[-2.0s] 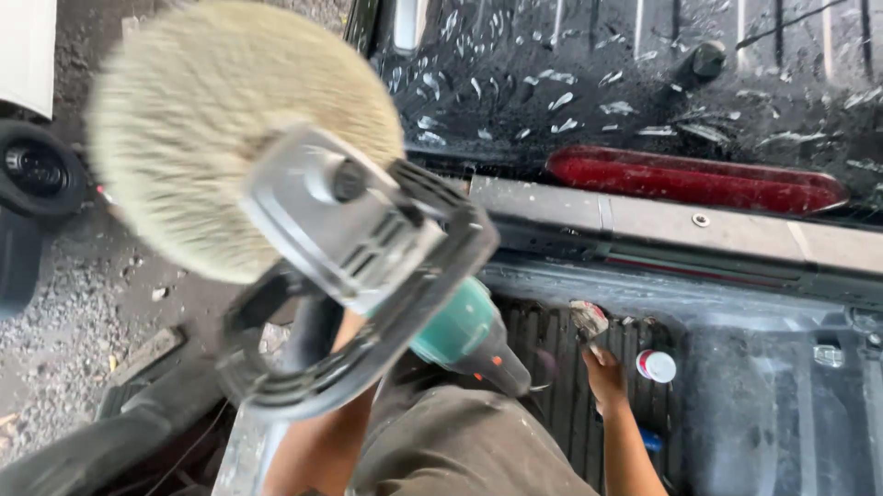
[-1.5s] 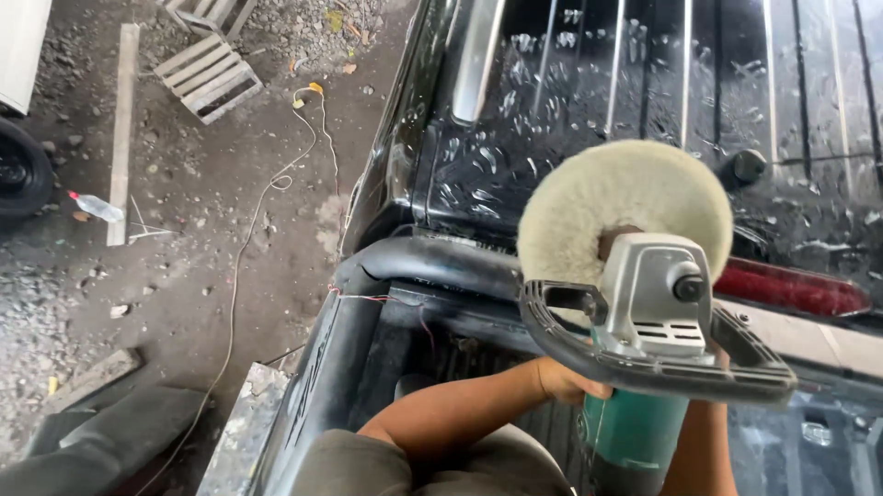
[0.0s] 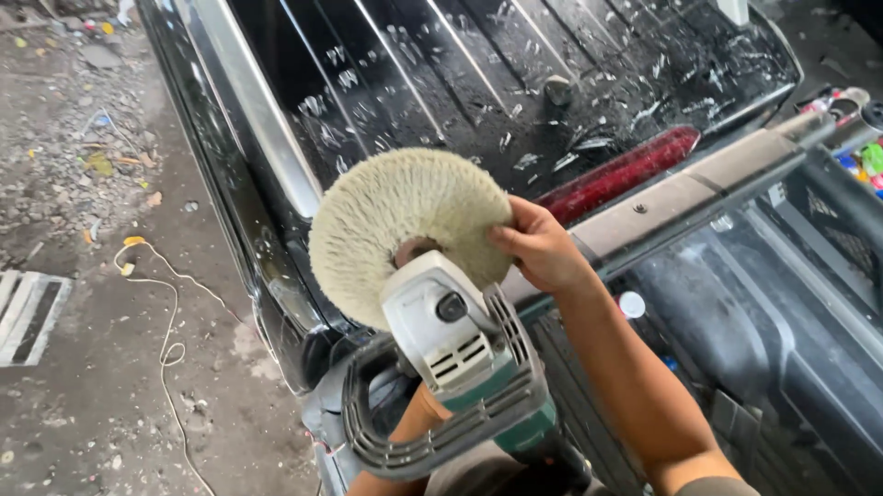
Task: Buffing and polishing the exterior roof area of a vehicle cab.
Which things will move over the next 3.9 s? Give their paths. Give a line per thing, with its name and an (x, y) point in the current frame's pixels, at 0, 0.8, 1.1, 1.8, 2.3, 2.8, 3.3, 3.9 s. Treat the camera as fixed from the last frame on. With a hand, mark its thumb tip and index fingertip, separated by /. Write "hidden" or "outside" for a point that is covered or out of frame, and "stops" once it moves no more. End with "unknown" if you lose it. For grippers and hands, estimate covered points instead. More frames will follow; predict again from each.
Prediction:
green rotary polisher with wool pad: (476, 379) (423, 370) (419, 305) (464, 269) (416, 278) (457, 233) (423, 235) (540, 167)
left hand: (477, 401)/(493, 359) (407, 399)/(452, 322) (410, 344)/(448, 286) (457, 283)/(476, 262) (409, 299)/(442, 268) (439, 250)/(476, 236) (404, 253)/(450, 230) (541, 251)/(504, 201)
right hand: (500, 226)/(480, 199) (506, 354)/(476, 342) (483, 420)/(476, 405) (499, 389)/(502, 349) (483, 405)/(480, 374) (528, 410)/(504, 361) (513, 406)/(487, 366) (534, 344)/(525, 298)

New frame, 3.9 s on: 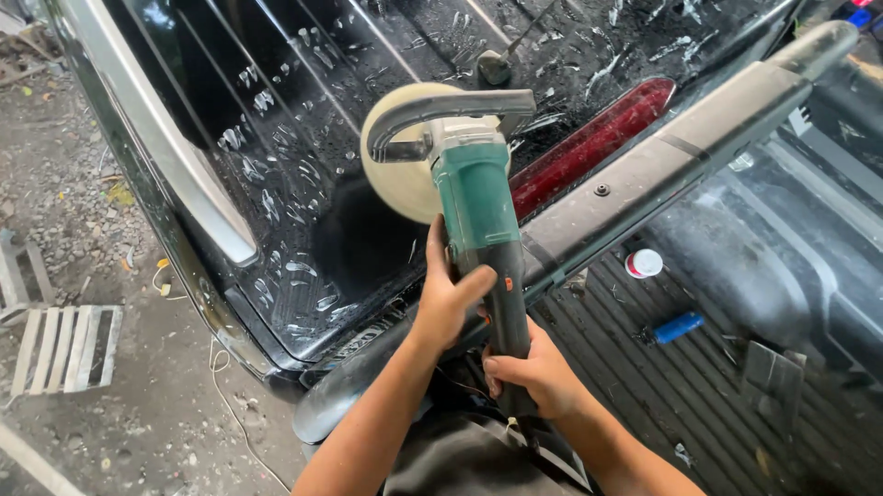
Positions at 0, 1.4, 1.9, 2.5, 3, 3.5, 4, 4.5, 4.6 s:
green rotary polisher with wool pad: (470, 176) (430, 157) (419, 61) (396, 12) (445, 17) (454, 72) (433, 115) (472, 96) (489, 92)
left hand: (482, 268)/(443, 215) (472, 255)/(403, 202) (471, 151)/(401, 121) (454, 84)/(389, 66) (454, 68)/(463, 67) (460, 126)/(466, 116) (457, 161)/(452, 151) (494, 148)/(492, 137) (512, 144)/(509, 131)
right hand: (488, 368)/(479, 315) (466, 335)/(459, 306) (481, 223)/(471, 203) (474, 151)/(460, 143) (516, 162)/(491, 149) (519, 233)/(496, 211) (534, 266)/(495, 240) (578, 252)/(539, 231) (609, 248)/(565, 218)

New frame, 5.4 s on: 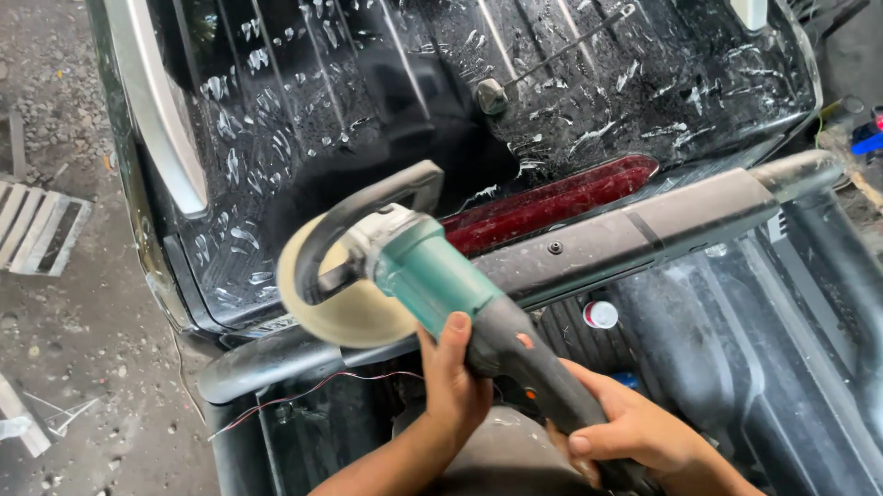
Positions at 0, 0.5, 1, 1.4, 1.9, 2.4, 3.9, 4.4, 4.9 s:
green rotary polisher with wool pad: (418, 262) (580, 229) (526, 244) (517, 231) (543, 195) (422, 255) (345, 238) (341, 233) (432, 222)
left hand: (457, 319)/(448, 291) (619, 280)/(617, 257) (566, 300)/(552, 271) (554, 288)/(538, 257) (569, 249)/(565, 221) (451, 310)/(444, 276) (352, 302)/(356, 260) (344, 298)/(352, 254) (410, 286)/(420, 242)
right hand: (575, 446)/(522, 372) (734, 453)/(696, 368) (689, 448)/(652, 356) (658, 436)/(622, 348) (633, 388)/(612, 333) (533, 429)/(512, 356) (382, 398)/(385, 362) (361, 396)/(365, 360) (372, 378)/(387, 346)

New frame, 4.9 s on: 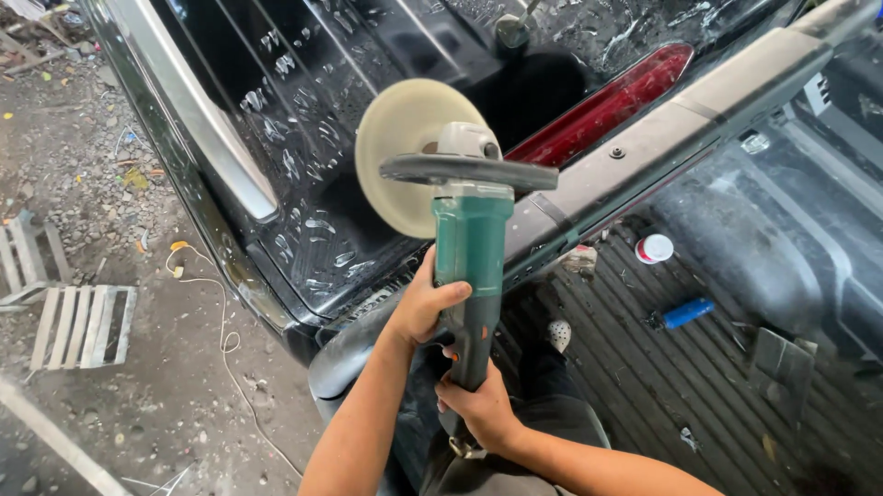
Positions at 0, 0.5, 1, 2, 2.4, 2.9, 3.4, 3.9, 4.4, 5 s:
green rotary polisher with wool pad: (470, 220) (397, 270) (456, 219) (437, 236) (488, 204) (498, 191) (531, 197) (573, 186) (610, 164) (686, 115)
left hand: (465, 289)/(462, 243) (405, 337)/(397, 282) (443, 288)/(448, 247) (434, 305)/(431, 254) (479, 276)/(475, 230) (517, 249)/(507, 222) (525, 263)/(521, 225) (565, 250)/(557, 213) (605, 222)/(596, 193) (673, 169)/(662, 145)
right hand: (441, 390)/(448, 355) (409, 442)/(403, 407) (412, 403)/(415, 372) (402, 405)/(406, 374) (435, 387)/(437, 355) (524, 370)/(513, 336) (485, 372)/(485, 336) (507, 351)/(510, 317) (532, 322)/(533, 291) (584, 266)/(584, 245)

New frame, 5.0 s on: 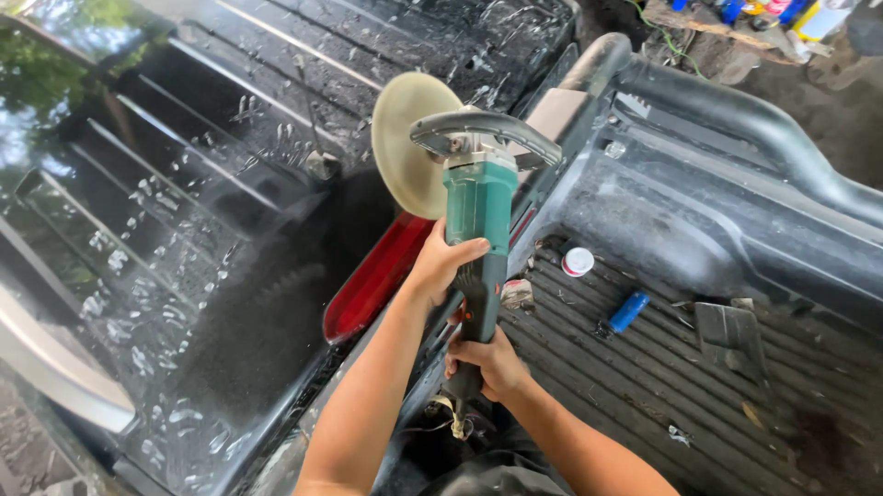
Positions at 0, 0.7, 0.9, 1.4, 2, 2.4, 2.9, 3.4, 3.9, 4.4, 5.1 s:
green rotary polisher with wool pad: (480, 186) (368, 283) (322, 311) (290, 364) (244, 416) outside (342, 337) (320, 372) outside (279, 390) outside
left hand: (482, 242)/(476, 216) (391, 342)/(378, 306) (351, 369)/(340, 335) (331, 419)/(312, 383) (295, 452)/(283, 426) outside/(211, 473) (335, 364)/(351, 343) (289, 410)/(300, 391) outside/(211, 480) (252, 445)/(265, 412) outside
right hand: (453, 351)/(452, 326) (419, 441)/(411, 406) (405, 459)/(393, 427) outside/(385, 468) outside/(369, 483) outside (561, 331)/(529, 296) (532, 310)/(497, 286) (331, 470)/(336, 433) (476, 341)/(444, 306) outside

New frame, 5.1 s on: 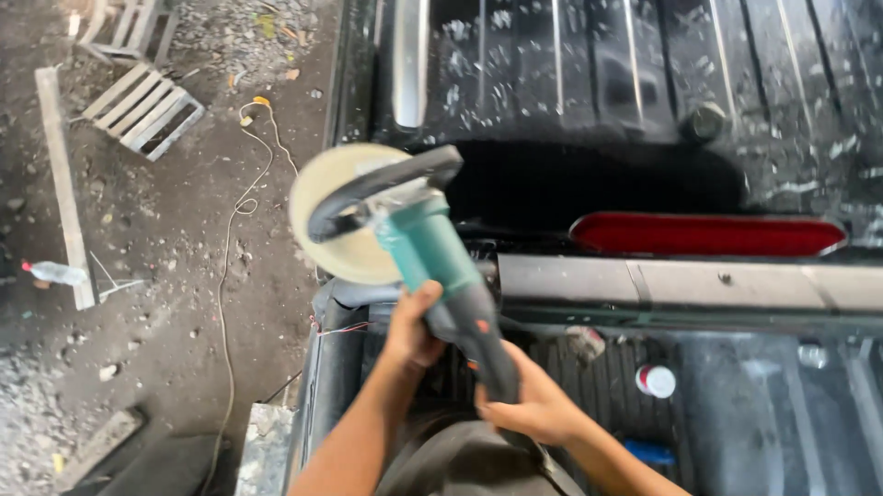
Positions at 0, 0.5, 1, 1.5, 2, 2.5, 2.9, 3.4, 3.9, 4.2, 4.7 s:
green rotary polisher with wool pad: (417, 231) (424, 233) (453, 251) (377, 250) (452, 236) (364, 203) (379, 161) (429, 148) (380, 165) (410, 178) (552, 132)
left hand: (434, 288)/(452, 270) (417, 283)/(435, 245) (427, 295)/(456, 251) (366, 289)/(396, 248) (429, 285)/(453, 235) (373, 257)/(397, 234) (383, 209)/(413, 203) (418, 195)/(479, 195) (384, 220)/(432, 215) (417, 236)/(452, 223) (540, 190)/(562, 186)
right hand: (485, 413)/(476, 352) (404, 382)/(401, 351) (392, 368)/(400, 341) (369, 376)/(371, 354) (411, 376)/(419, 351) (414, 365)/(404, 333) (430, 331)/(422, 280) (507, 354)/(486, 284) (456, 357)/(442, 287) (467, 368)/(465, 313) (518, 330)/(529, 283)

